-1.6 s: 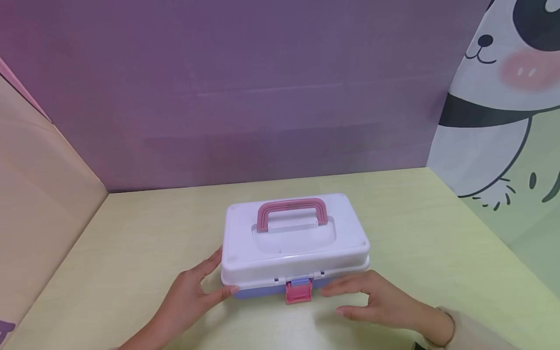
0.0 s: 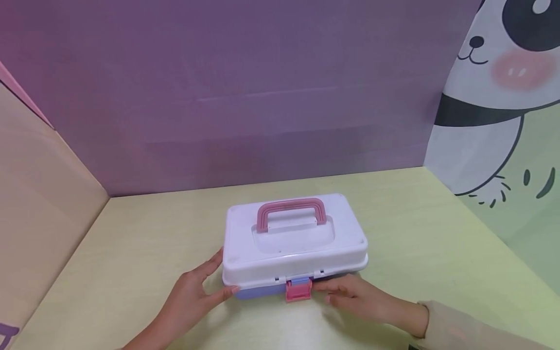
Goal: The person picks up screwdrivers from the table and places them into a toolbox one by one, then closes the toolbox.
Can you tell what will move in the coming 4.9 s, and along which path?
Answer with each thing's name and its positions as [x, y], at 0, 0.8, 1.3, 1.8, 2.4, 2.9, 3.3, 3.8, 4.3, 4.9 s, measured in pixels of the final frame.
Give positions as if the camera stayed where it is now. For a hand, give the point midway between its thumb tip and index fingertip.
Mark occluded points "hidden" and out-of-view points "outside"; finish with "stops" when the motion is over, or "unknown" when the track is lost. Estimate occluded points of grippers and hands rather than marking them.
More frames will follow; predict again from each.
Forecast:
right hand: [309, 290] [310, 295] [309, 299] [307, 289] [305, 284] [304, 276] [305, 272] [300, 269] [300, 275] [300, 277]

